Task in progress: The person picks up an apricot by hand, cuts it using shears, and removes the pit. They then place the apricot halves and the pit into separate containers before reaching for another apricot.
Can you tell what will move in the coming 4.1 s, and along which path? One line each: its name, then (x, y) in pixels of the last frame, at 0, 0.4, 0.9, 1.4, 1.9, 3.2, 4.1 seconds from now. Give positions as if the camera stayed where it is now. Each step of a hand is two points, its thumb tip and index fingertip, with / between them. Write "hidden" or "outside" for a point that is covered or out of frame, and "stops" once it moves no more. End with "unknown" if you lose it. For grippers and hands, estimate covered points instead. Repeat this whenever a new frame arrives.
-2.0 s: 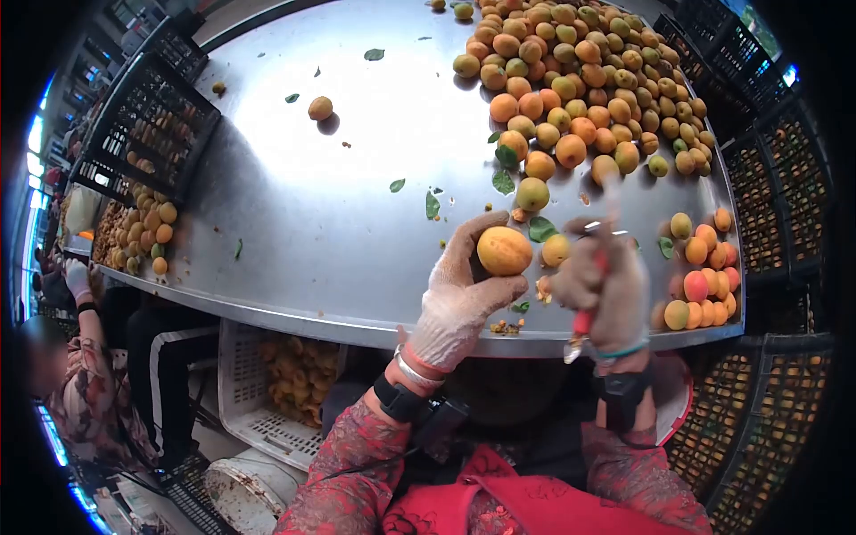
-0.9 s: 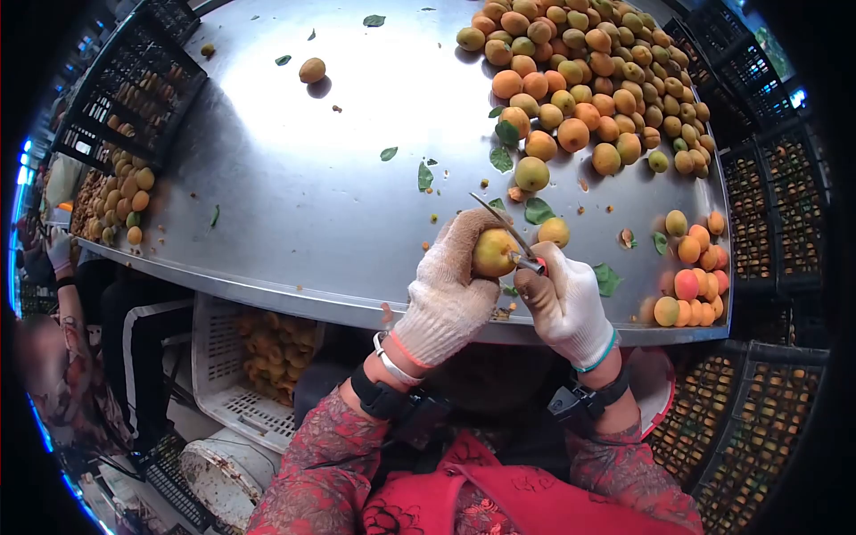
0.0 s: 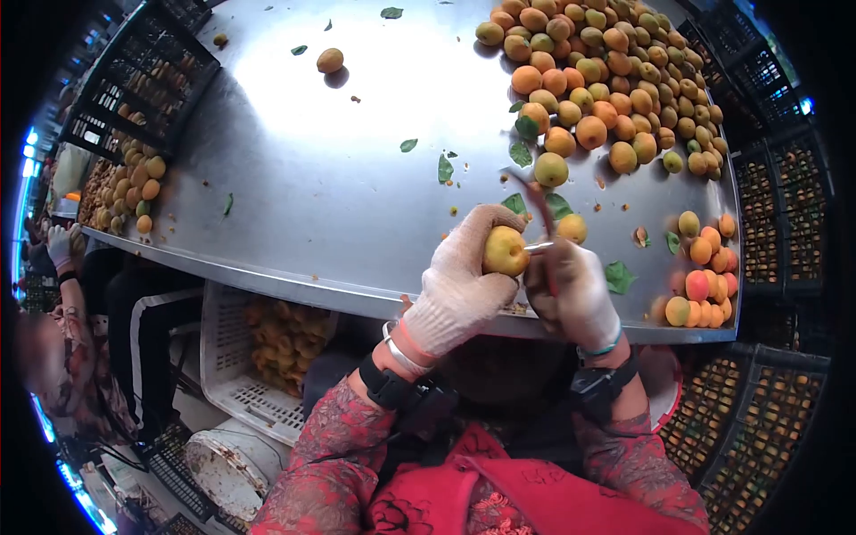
red-handled curved knife: (547, 234) (536, 247) (522, 253) (510, 251) (508, 241) stops
orange apricot: (504, 251) (492, 233) (478, 228) (474, 228) (485, 215) stops
left hand: (503, 275)/(512, 229) (506, 273)/(508, 211) (489, 267)/(495, 204) (494, 260)/(495, 204) (458, 201)/(512, 194) (436, 192)/(500, 192) (444, 190)/(499, 187)
right hand: (532, 260)/(533, 273) (522, 276)/(544, 276) (509, 278)/(533, 279) (495, 277)/(518, 273) (489, 259)/(508, 249) (487, 265)/(514, 262) (494, 261)/(518, 258)

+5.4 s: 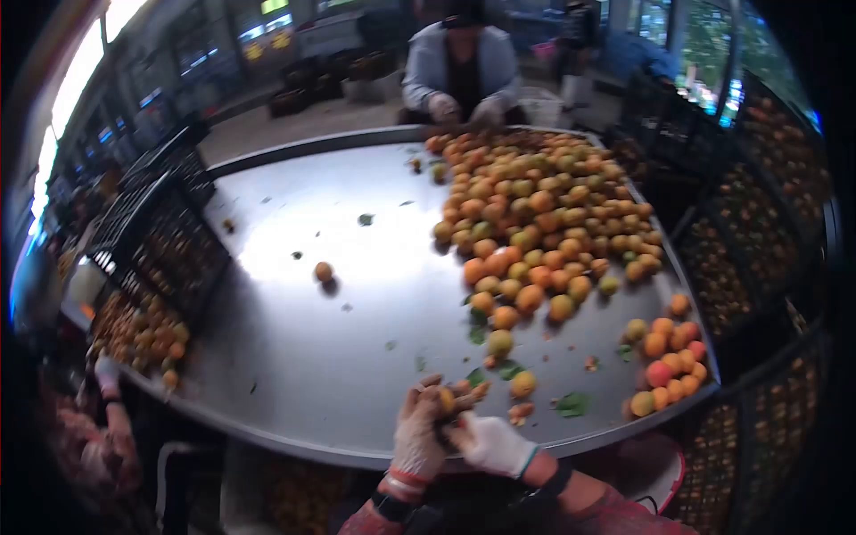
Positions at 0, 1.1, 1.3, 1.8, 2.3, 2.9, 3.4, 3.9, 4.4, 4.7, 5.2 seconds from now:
red-handled curved knife: hidden (452, 402) (452, 402) (495, 402) (441, 415) (464, 406) (509, 392) (497, 405) (492, 398) (491, 403) (498, 401)
orange apricot: (447, 400) (460, 405) (459, 404) (457, 389) (429, 405) (441, 405) (438, 404) (469, 420) (464, 422) (462, 426) (460, 418)
brown apricot pit: hidden hidden hidden hidden hidden hidden (432, 399) hidden hidden hidden (464, 418)
left hand: (427, 393)/(435, 380) (464, 413)/(460, 386) (464, 411)/(456, 384) (430, 399)/(430, 379) (404, 397)/(418, 381) (413, 399)/(428, 376) (431, 402)/(434, 376) (449, 408)/(468, 394) (447, 408)/(462, 402) (445, 407)/(460, 401) (468, 418)/(465, 401)
right hand: (437, 437)/(447, 433) (455, 426)/(454, 394) (455, 425)/(450, 394) (469, 411)/(470, 397) (425, 434)/(433, 406) (444, 432)/(459, 382) (477, 402)/(477, 380) (470, 430)/(465, 404) (471, 407)/(469, 406) (469, 409)/(467, 407) (477, 402)/(476, 401)

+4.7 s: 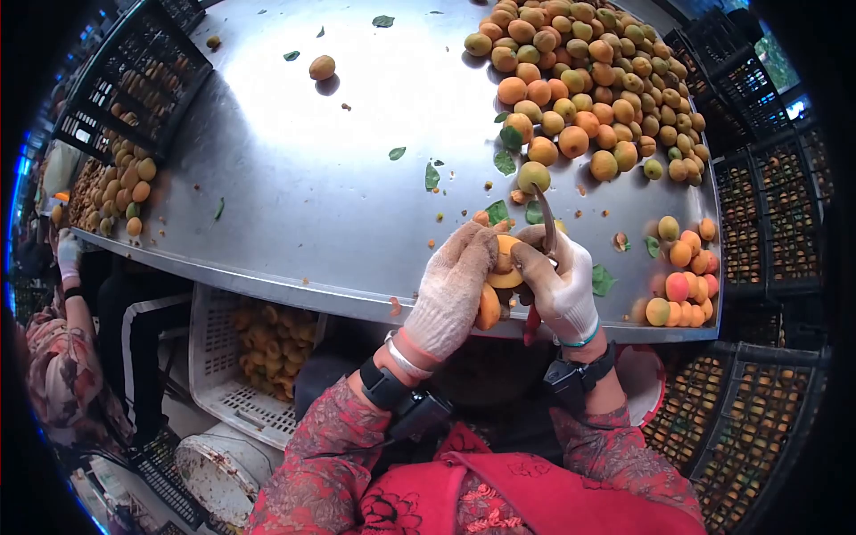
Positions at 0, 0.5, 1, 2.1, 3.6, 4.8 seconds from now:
red-handled curved knife: (548, 247) (559, 247) (541, 266) (543, 263) (651, 266) (634, 243)
orange apricot: (502, 270) (503, 258) (505, 252) (506, 258) (514, 280) (510, 283)
brown apricot pit: hidden (505, 260) (509, 255) (507, 265) (506, 280) (445, 257)
left hand: (484, 238)/(501, 235) (516, 260)/(510, 237) (517, 269)/(506, 232) (515, 281)/(510, 247) (537, 294)/(532, 262) (495, 235)/(528, 264)
right hand: (519, 247)/(513, 245) (532, 240)/(527, 239) (531, 231)/(519, 237) (528, 236)/(514, 248) (652, 238)/(626, 228) (639, 204)/(622, 218)

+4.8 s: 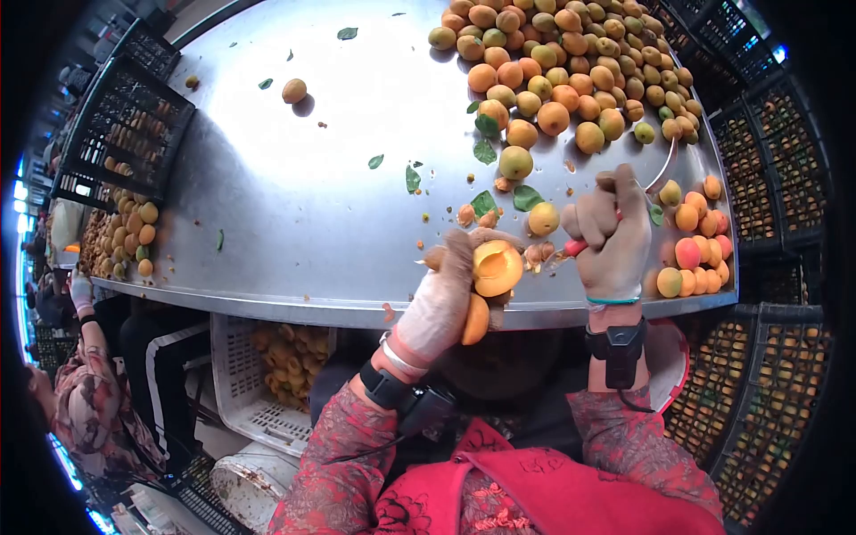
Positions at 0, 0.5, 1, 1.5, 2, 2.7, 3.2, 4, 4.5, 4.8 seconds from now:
red-handled curved knife: (622, 214) (558, 197) (544, 204) (607, 225) (568, 211) (595, 208) (500, 232) (486, 239) (485, 239) (469, 235)
orange apricot: (492, 276) (485, 283) (274, 389) hidden hidden hidden hidden hidden hidden hidden
yellow-green apricot: (543, 218) (545, 222) (547, 221) (561, 241) (515, 219) (449, 228) (456, 239) stops
brown apricot pit: (435, 257) (339, 262) stops
left hand: (466, 229)/(513, 252) (484, 259)/(502, 236) (238, 357)/(239, 343) (522, 278)/(523, 234) (519, 236)/(516, 199) (481, 245)/(447, 196) (485, 255)/(450, 212) (474, 262)/(456, 215) (466, 262)/(454, 216) (459, 261)/(447, 224)
right hand: (621, 172)/(604, 189) (548, 215)/(561, 199) (542, 227)/(555, 215) (594, 250)/(551, 219) (544, 229)/(529, 194) (574, 199)/(521, 196) (483, 254)/(482, 217) (472, 261)/(477, 211) (469, 257)/(469, 225) (462, 254)/(464, 236)

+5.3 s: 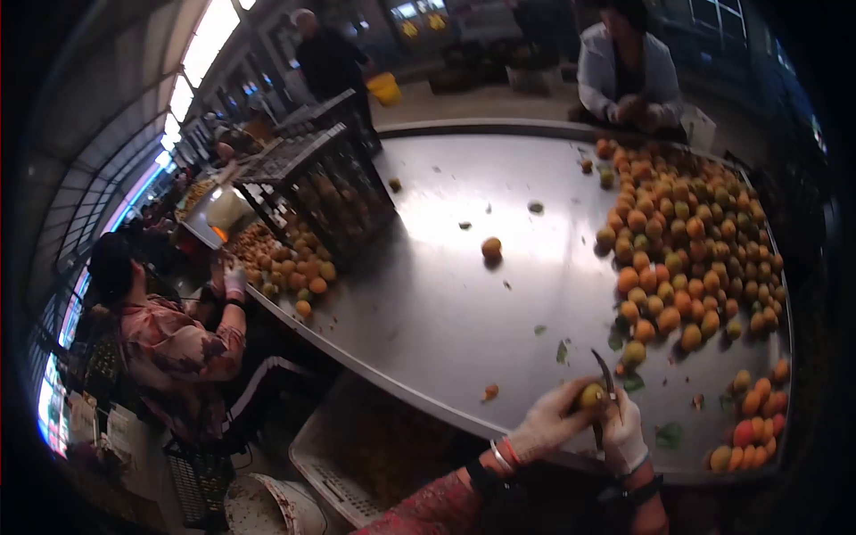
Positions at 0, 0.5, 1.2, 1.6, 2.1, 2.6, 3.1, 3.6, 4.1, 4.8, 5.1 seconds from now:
red-handled curved knife: (610, 393) (609, 395) (586, 399) (588, 400) (589, 400) (595, 399) (598, 398) (588, 404) (590, 404) (602, 413) (592, 404)
yellow-green apricot: (591, 397) (580, 383) (572, 381) (578, 377) (582, 376) (588, 378) (590, 379) (581, 380) (586, 382) (592, 392) (588, 393)
left hand: (591, 413)/(596, 381) (584, 402)/(585, 363) (577, 400)/(577, 360) (571, 381)/(588, 367) (574, 373)/(590, 359) (572, 368)/(598, 369) (574, 365)/(599, 363) (560, 359)/(598, 368) (579, 373)/(597, 371) (597, 406)/(602, 376) (592, 409)/(598, 378)
right hand: (603, 398)/(597, 387) (594, 411)/(603, 390) (575, 412)/(589, 408) (579, 408)/(589, 396) (579, 408)/(591, 402) (586, 408)/(598, 396) (587, 408)/(598, 402) (578, 413)/(592, 413) (584, 413)/(600, 399) (584, 415)/(602, 375) (580, 415)/(594, 379)

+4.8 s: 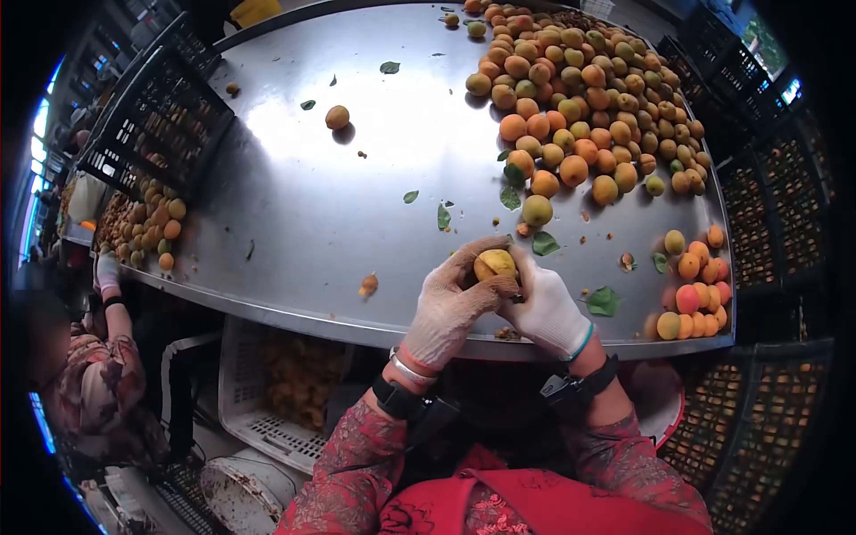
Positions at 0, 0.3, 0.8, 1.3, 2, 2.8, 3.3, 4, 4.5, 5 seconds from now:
red-handled curved knife: (515, 292) (498, 282) (486, 285) (487, 292) (511, 289) (546, 264) (538, 270) (629, 288) (625, 296) (610, 270)
yellow-green apricot: (495, 267) (490, 269) (479, 271) (477, 276) (483, 267) (497, 276) (495, 268) (512, 300) (520, 303) (529, 310)
left hand: (506, 286)/(502, 245) (500, 290)/(498, 248) (489, 290)/(489, 247) (482, 294)/(485, 247) (484, 278)/(486, 245) (494, 286)/(498, 268) (498, 285)/(493, 251) (521, 313)/(520, 279) (531, 316)/(527, 278) (532, 328)/(531, 290)
right hand: (492, 297)/(502, 243) (486, 298)/(493, 249) (477, 299)/(483, 251) (475, 303)/(481, 250) (495, 302)/(497, 250) (526, 255)/(511, 264) (509, 265)/(509, 254) (659, 245)/(643, 208) (632, 262)/(626, 223) (615, 236)/(606, 219)

